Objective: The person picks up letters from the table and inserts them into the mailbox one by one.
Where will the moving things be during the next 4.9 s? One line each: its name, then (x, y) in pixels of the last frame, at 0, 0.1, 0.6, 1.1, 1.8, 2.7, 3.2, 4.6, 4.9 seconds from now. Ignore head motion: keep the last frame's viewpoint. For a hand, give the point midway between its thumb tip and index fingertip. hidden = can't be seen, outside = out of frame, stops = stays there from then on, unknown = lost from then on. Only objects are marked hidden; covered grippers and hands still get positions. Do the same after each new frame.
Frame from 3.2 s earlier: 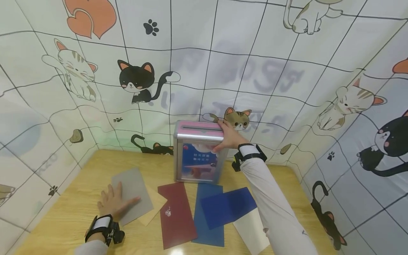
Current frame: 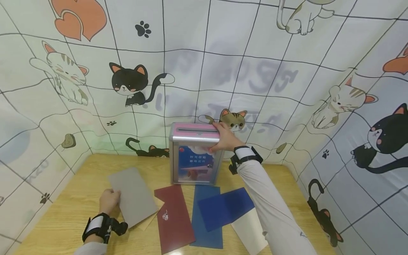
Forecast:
gray envelope: (133, 196) (136, 194) (146, 191) (156, 189) (170, 187) (192, 190) (195, 190) stops
left hand: (119, 196) (121, 195) (133, 192) (142, 190) (159, 185) (183, 191) (187, 192) (184, 183) (183, 179)

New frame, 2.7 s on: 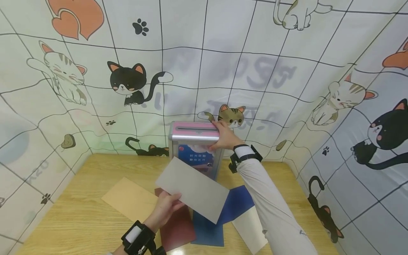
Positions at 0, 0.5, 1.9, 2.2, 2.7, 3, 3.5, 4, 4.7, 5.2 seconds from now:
gray envelope: (192, 189) (195, 188) (195, 187) (194, 186) (194, 178) (194, 178) (194, 175) (194, 160) (197, 140) (200, 127)
left hand: (183, 190) (187, 190) (185, 182) (184, 178) (183, 171) (184, 171) (184, 169) (185, 154) (187, 135) (188, 121)

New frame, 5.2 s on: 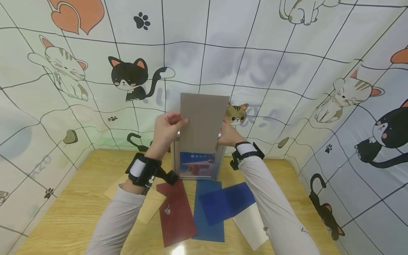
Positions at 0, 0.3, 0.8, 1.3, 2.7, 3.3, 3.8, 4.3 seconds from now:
gray envelope: (201, 124) (202, 115) (201, 111) (206, 101) (203, 111) (202, 118) (202, 119) hidden
left hand: (190, 118) (189, 108) (188, 105) (193, 94) (192, 105) (191, 114) (190, 114) (171, 121)

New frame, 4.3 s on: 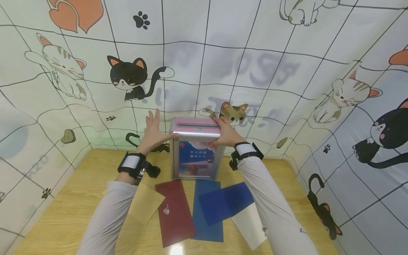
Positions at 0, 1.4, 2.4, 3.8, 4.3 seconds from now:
tan yellow envelope: (143, 203) (143, 203) (131, 198) stops
left hand: (170, 121) (138, 167) (133, 186) (126, 191) (124, 192)

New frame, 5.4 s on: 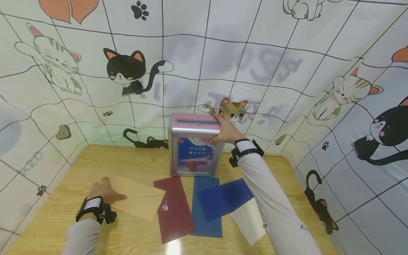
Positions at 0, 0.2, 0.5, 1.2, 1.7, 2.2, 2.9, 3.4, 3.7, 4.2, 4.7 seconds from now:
tan yellow envelope: (132, 196) (132, 196) (133, 196) (137, 193) (148, 182) (164, 179) (183, 171) (185, 168) (185, 167) (182, 167) (179, 163)
left hand: (118, 189) (115, 189) (114, 186) (118, 187) (128, 176) (144, 168) (161, 161) (163, 158) (163, 156) (166, 149) (174, 140)

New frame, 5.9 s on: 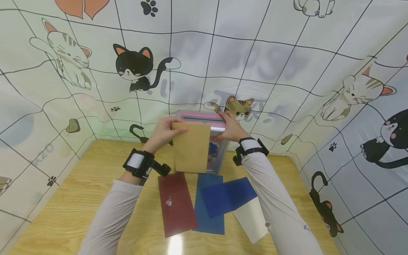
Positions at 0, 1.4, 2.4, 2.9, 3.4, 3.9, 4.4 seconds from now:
tan yellow envelope: (191, 148) (197, 123) (198, 89) (202, 98) (202, 109) hidden hidden
left hand: (190, 127) (197, 99) (192, 62) (198, 72) (200, 91) (195, 103) (197, 112)

